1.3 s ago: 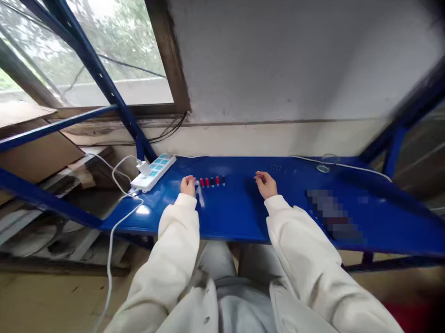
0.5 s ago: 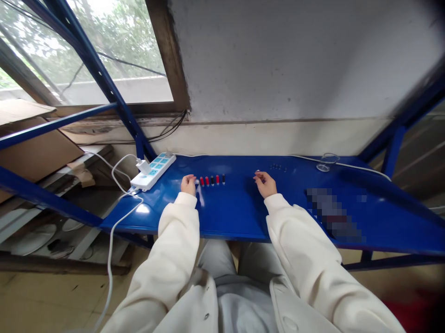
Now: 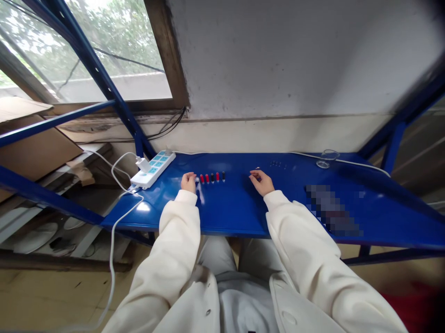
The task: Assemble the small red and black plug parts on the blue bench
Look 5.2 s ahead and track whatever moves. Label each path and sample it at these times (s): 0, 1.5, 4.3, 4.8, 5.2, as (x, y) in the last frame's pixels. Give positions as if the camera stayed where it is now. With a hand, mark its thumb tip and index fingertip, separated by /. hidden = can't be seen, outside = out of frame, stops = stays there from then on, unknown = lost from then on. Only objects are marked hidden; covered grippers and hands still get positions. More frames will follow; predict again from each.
black plug sleeve: (224, 176) (243, 176) (239, 181) stops
left hand: (194, 176)/(193, 174) (240, 177)/(239, 167) (237, 177)/(237, 184) (235, 174)/(235, 185) (237, 178)/(237, 181)
right hand: (251, 177)/(250, 173) (241, 176)/(242, 177) (247, 177)/(248, 186) stops

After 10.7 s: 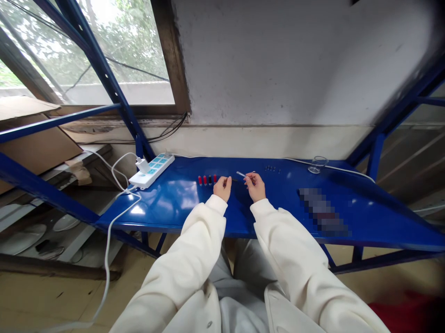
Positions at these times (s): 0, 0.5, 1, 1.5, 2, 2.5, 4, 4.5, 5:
black plug sleeve: hidden (233, 181) (235, 182) (237, 182) (252, 170) (249, 170) stops
clear plug body: (241, 175) (235, 176) (238, 177) (241, 180) hidden hidden (254, 172) stops
right hand: (246, 177)/(246, 177) (236, 184)/(236, 182) (236, 186)/(237, 185) (236, 185)/(238, 186) (251, 173)/(253, 174) (248, 172)/(250, 173) (251, 176)/(253, 172) (255, 176)/(258, 174) (253, 172)/(253, 173)

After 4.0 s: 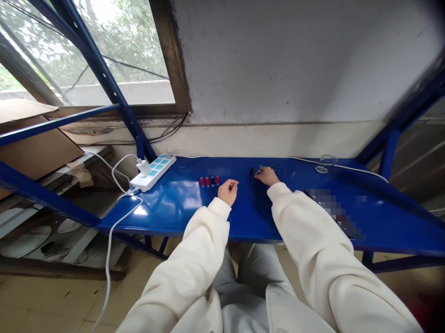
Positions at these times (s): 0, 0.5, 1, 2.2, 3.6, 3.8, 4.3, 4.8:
left hand: (235, 184)/(238, 184) (234, 184)/(238, 184) (235, 185)/(239, 184) (236, 185)/(239, 184) (231, 181)/(234, 183) (217, 175)/(222, 182) (208, 177)/(213, 182) (208, 176)/(214, 182)
right hand: (255, 176)/(257, 172) (259, 176)/(262, 174) (257, 172)/(257, 173) (255, 175)/(254, 174) (259, 176)/(261, 172) (248, 177)/(248, 176) (218, 186)/(220, 182) (217, 183)/(219, 183)

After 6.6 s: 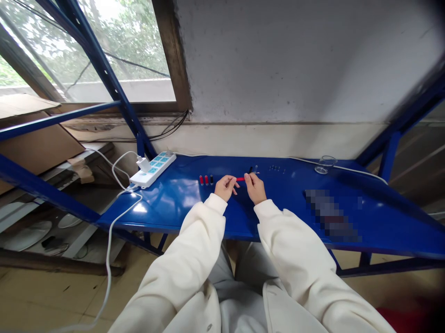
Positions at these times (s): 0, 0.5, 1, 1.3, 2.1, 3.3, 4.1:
red plug sleeve: (240, 179) (233, 177) (230, 174) (228, 174) (234, 177) (251, 172) (251, 173)
clear plug body: hidden (241, 177) (240, 175) (237, 177) (255, 175) stops
left hand: (236, 178)/(236, 181) (228, 172)/(229, 178) (232, 174)/(230, 173) (230, 174)/(227, 174) (238, 179)/(236, 179) (251, 176)/(249, 176) (226, 183)/(222, 173)
right hand: (247, 175)/(248, 185) (247, 174)/(247, 182) (245, 176)/(244, 178) (241, 180)/(238, 178) (253, 182)/(254, 182) (254, 177)/(257, 178) (256, 179)/(260, 178)

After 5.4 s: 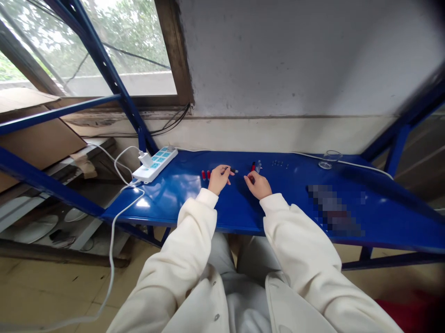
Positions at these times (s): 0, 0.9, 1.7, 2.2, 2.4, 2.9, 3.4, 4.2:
left hand: (230, 169)/(231, 168) (239, 175)/(240, 173) (238, 172)/(238, 173) (236, 171)/(236, 173) (236, 171)/(236, 172) (235, 170)/(235, 171) (237, 173)/(236, 171) (242, 175)/(239, 174)
right hand: (246, 177)/(247, 180) (248, 174)/(246, 179) (247, 175)/(244, 177) (247, 176)/(243, 175) (247, 176)/(243, 174) (245, 177)/(243, 174) (244, 180)/(243, 178) (256, 179)/(258, 178)

